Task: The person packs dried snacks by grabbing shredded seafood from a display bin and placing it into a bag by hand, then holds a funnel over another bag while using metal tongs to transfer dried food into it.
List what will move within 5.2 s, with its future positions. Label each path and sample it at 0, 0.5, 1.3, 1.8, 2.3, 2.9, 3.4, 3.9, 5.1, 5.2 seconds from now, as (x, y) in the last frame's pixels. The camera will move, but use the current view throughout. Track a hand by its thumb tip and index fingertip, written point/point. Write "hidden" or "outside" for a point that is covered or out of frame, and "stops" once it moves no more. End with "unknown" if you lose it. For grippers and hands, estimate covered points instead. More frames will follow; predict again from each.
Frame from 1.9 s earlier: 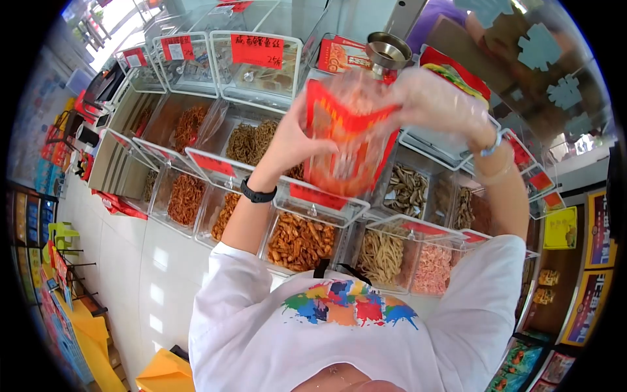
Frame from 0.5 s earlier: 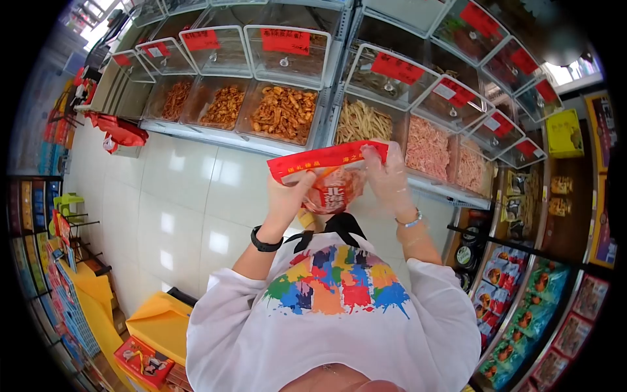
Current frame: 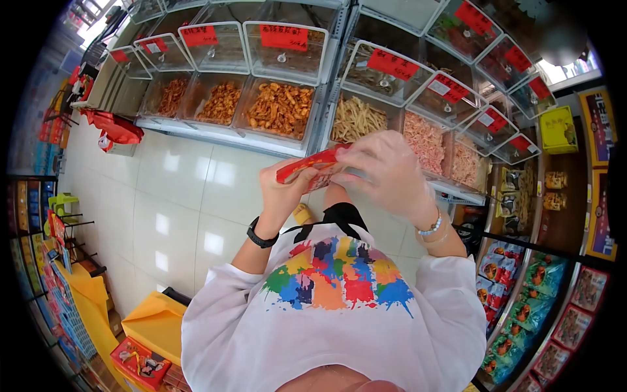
red snack bag filled with dried seafood: (318, 169) (333, 165) (361, 184) (359, 166) (347, 193) (353, 186) (355, 199) (352, 207) (272, 195) (251, 200)
left hand: (313, 169)/(309, 162) (335, 170)/(333, 158) (363, 177)/(364, 179) (348, 147)/(347, 154) (337, 195)/(338, 198) (354, 184)/(348, 190) (352, 186)/(351, 196) (347, 192)/(345, 202) (260, 195)/(258, 195) (242, 202)/(240, 200)
right hand: (346, 177)/(347, 155) (359, 168)/(365, 154) (378, 188)/(390, 188) (375, 160)/(372, 157) (368, 193)/(366, 200) (360, 176)/(368, 174) (360, 198)/(357, 180) (356, 203)/(354, 184) (306, 192)/(317, 188) (288, 196)/(298, 191)

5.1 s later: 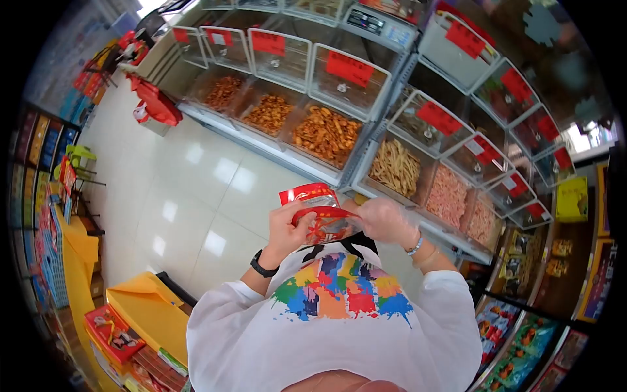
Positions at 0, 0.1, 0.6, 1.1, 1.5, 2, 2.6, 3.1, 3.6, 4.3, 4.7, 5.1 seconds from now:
red snack bag filled with dried seafood: (321, 216) (303, 215) (225, 209) (129, 192) (94, 231) (71, 265) (66, 309) (77, 346) (96, 364) (112, 366) stops
left hand: (311, 213)/(309, 212) (293, 215)/(292, 213) (211, 200)/(211, 196) (113, 195)/(114, 193) (82, 233)/(85, 232) (63, 268)/(66, 269) (63, 315)/(61, 316) (80, 342)/(82, 350) (94, 362)/(98, 369) (66, 312)/(67, 315) (77, 290)/(78, 290) (97, 275)/(99, 274)
right hand: (353, 220)/(362, 218) (337, 219)/(345, 217) (209, 201)/(218, 196) (122, 177)/(125, 175) (80, 233)/(82, 230) (61, 269)/(62, 268) (59, 301)/(58, 303) (64, 343)/(63, 344) (79, 355)/(81, 355) (69, 314)/(71, 315) (76, 291)/(79, 286) (87, 289)/(92, 279)

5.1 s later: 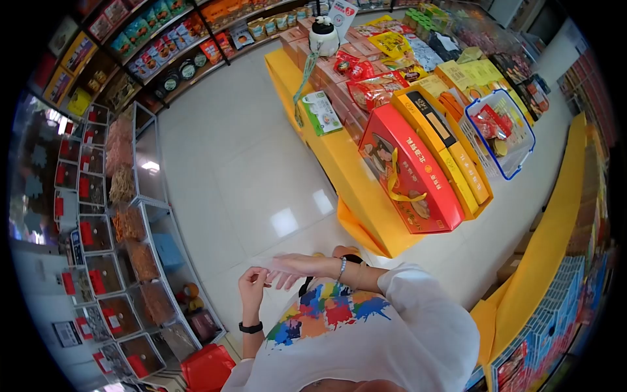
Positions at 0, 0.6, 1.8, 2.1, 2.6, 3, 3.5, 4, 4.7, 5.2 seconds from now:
left hand: (264, 271)/(265, 271) (240, 133)/(245, 138) (305, 98)/(309, 98) (311, 111)/(322, 110) (303, 112)/(314, 108) (314, 112)/(316, 110) (321, 116)/(322, 111) (235, 283)/(242, 281) (94, 262)/(89, 260) (89, 251)/(90, 252)
right hand: (271, 260)/(265, 271) (273, 113)/(260, 123) (310, 111)/(318, 111) (313, 110)/(318, 108) (311, 110)/(322, 111) (317, 125)/(323, 129) (209, 230)/(214, 232) (143, 265)/(145, 265) (78, 221)/(76, 221) (58, 225)/(58, 226)

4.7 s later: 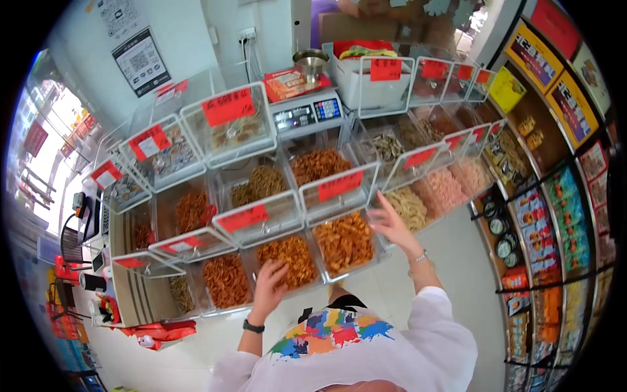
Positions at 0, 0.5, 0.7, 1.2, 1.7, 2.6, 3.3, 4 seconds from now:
tan paper pouch: hidden hidden hidden hidden hidden (381, 19) (371, 55) (371, 51)
left hand: (283, 280)/(286, 266) (306, 234)/(305, 231) (304, 223)/(303, 223) (308, 223)/(309, 222) (308, 223)/(309, 222) (316, 186)/(317, 183) (356, 69)/(357, 69) (367, 72)/(363, 70)
right hand: (375, 221)/(376, 197) (353, 63)/(350, 61) (356, 67)/(355, 65) (361, 69)/(359, 66) (359, 69)/(359, 66) (415, 4)/(416, 4) (398, 50)/(401, 47) (380, 54)/(379, 56)

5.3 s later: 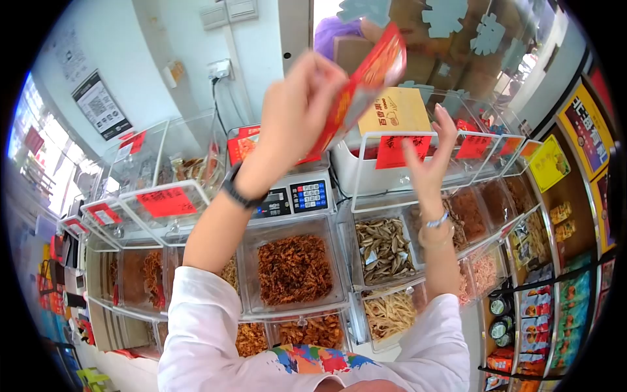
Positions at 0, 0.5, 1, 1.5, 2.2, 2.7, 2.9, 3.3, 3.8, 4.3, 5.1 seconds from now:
empty red snack bag with clear window: (361, 90) (289, 340) (213, 369) (203, 390) (158, 373) (121, 350) (116, 345) (122, 332) (99, 344) (128, 338) (114, 359)
metal tongs with red handles: (159, 287) (159, 287) (159, 287) (159, 287) (159, 287) (159, 287) (157, 291) (106, 297) (125, 352) (140, 331) (122, 312)
left hand: (340, 81)/(331, 79) (256, 366)/(259, 364) outside outside (134, 380)/(132, 378) (120, 362)/(112, 355) (115, 354)/(102, 339) (116, 340)/(103, 323) (114, 350)/(107, 345) (133, 369)/(136, 371) (110, 362)/(106, 354)
right hand: (412, 134)/(435, 110) (264, 329)/(274, 320) outside outside (156, 369)/(160, 367) (145, 301)/(143, 289) (162, 302)/(159, 288) (103, 312)/(100, 302) (122, 362)/(123, 356) (146, 354)/(146, 347) (130, 346)/(134, 345)

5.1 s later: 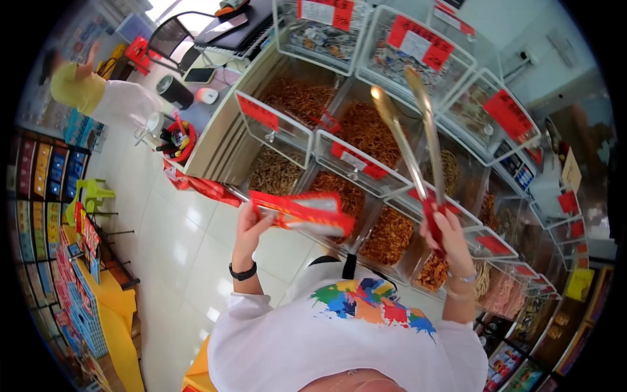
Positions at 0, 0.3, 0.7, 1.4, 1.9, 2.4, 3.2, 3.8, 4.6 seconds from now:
empty red snack bag with clear window: (304, 213) (385, 242) (430, 251) (450, 262) (447, 258) (454, 263) (443, 242) (462, 233) (451, 235)
metal tongs with red handles: (421, 162) (392, 154) (452, 166) (459, 185) (442, 181) (477, 196) (473, 266) (438, 222) (436, 228)
left hand: (271, 214)/(269, 196) (372, 228)/(379, 207) (431, 250)/(419, 253) (447, 262)/(445, 267) (438, 255)/(433, 251) (455, 273)/(454, 262) (445, 261)/(447, 258) (466, 274)/(476, 268) (412, 209)/(409, 200)
right hand: (434, 214)/(423, 212) (407, 242)/(404, 220) (436, 252)/(441, 229) (455, 270)/(466, 252) (459, 259)/(469, 244) (474, 253)/(473, 250) (512, 295)/(517, 290) (474, 261)/(471, 263) (477, 270)/(475, 274)

